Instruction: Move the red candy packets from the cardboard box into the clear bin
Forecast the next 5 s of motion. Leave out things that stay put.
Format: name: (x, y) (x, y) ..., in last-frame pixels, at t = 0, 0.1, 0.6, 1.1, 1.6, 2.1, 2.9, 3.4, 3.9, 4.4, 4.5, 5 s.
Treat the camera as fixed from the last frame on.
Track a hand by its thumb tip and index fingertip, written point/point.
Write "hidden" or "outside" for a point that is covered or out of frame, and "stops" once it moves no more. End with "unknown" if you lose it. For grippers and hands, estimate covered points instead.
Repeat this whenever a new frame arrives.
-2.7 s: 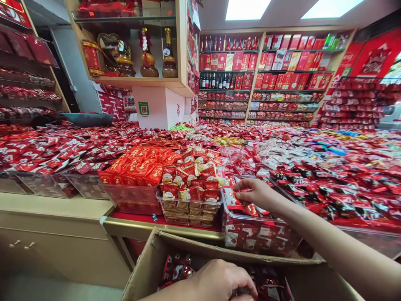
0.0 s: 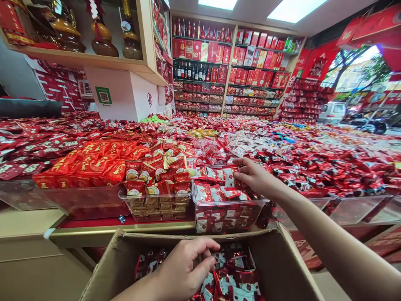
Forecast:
left hand: (213, 261)/(220, 255) (215, 267)/(223, 264) (215, 277)/(225, 277) (214, 275)/(224, 277) (214, 282)/(224, 284) (215, 285)/(225, 287) (212, 287)/(220, 289) (210, 288)/(217, 292) (209, 291)/(215, 295) (209, 292)/(216, 294) (208, 292)/(214, 296) (209, 295)/(212, 299)
right hand: (234, 173)/(232, 165) (234, 179)/(229, 171) (231, 184)/(227, 179) (221, 190)/(223, 187) (210, 200)/(225, 209) (208, 204)/(217, 213) (213, 211)/(213, 205) (213, 203)/(217, 203) (215, 194)/(220, 198) (211, 200)/(214, 203) (209, 201)/(210, 204) (219, 188)/(217, 188)

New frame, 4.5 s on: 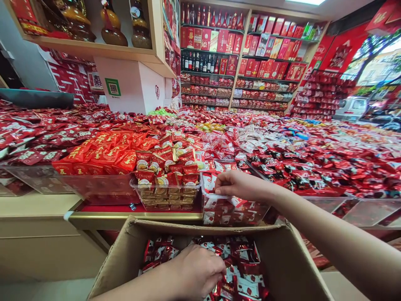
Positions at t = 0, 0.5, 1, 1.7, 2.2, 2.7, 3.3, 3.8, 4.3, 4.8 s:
red and white candy packet: hidden hidden hidden (224, 178) (205, 219) (208, 227) (216, 252) (219, 247) (219, 224) (251, 186)
left hand: (214, 277)/(219, 281) (215, 280)/(217, 283) (214, 280)/(218, 282) (214, 278)/(219, 282) (214, 218)/(216, 215) (219, 236)/(220, 232) (223, 263)/(233, 250) (220, 257)/(232, 240) (223, 230)/(222, 233) (230, 258)/(233, 258)
right hand: (218, 192)/(219, 195) (227, 180)/(225, 181) (218, 189)/(222, 185) (228, 171)/(232, 170) (220, 195)/(219, 197) (229, 194)/(220, 183) (235, 193)/(238, 196) (234, 202)/(235, 201) (230, 208)/(228, 210) (258, 181)/(256, 182)

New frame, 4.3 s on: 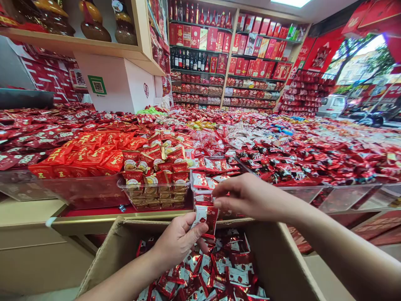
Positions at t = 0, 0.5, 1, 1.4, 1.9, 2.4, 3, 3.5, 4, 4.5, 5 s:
red and white candy packet: (206, 218) (237, 181) (238, 184) hidden hidden hidden hidden hidden hidden hidden hidden
red and white candy packet: hidden hidden hidden hidden hidden hidden (212, 224) (248, 172) (244, 180) hidden hidden
left hand: (210, 224)/(210, 227) (217, 250)/(221, 250) (217, 255)/(220, 256) (216, 257)/(220, 257) (204, 279)/(210, 267) unknown
right hand: (215, 202)/(214, 205) (243, 175)/(241, 176) (241, 184)/(242, 185) (239, 191)/(238, 195) (243, 210)/(242, 214) (238, 299)/outside (218, 220)/(222, 219) (258, 176)/(249, 172) (248, 175)/(242, 177) (254, 182)/(250, 186) (239, 162)/(235, 167)

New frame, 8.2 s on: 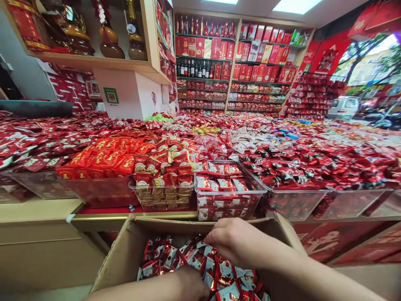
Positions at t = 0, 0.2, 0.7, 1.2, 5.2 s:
red and white candy packet: hidden (214, 253) (223, 226) (222, 222) hidden
right hand: (216, 241)/(207, 245) (212, 256)/(207, 241) (230, 215)/(228, 211) (229, 217)/(228, 209) (214, 279)/(200, 255)

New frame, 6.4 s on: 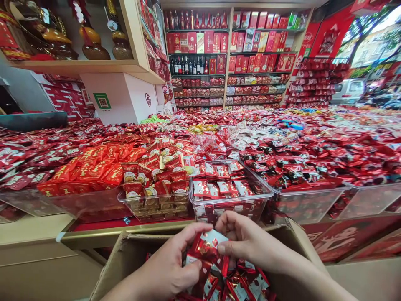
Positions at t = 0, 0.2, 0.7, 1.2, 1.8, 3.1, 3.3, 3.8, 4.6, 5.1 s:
red and white candy packet: (210, 246) (211, 237) (219, 201) (210, 183) (211, 186) stops
red and white candy packet: (195, 269) (201, 267) (204, 267) (201, 264) (200, 264) (192, 234) (194, 231) (204, 207) (241, 185) (242, 185)
left hand: (202, 265)/(214, 231) (208, 259)/(214, 234) (204, 268)/(207, 220) (199, 263)/(213, 247) (197, 260)/(211, 253) (187, 226)/(182, 206) (193, 231)/(189, 218) (183, 220)/(186, 207) (199, 242)/(203, 241) outside/(200, 292)
right hand: (214, 251)/(219, 233) (216, 241)/(220, 225) (236, 197)/(236, 192) (216, 176)/(211, 178) (214, 196)/(208, 186) (196, 246)/(196, 217) (201, 239)/(207, 226) (226, 215)/(219, 213) (254, 188)/(252, 190) (216, 300)/outside

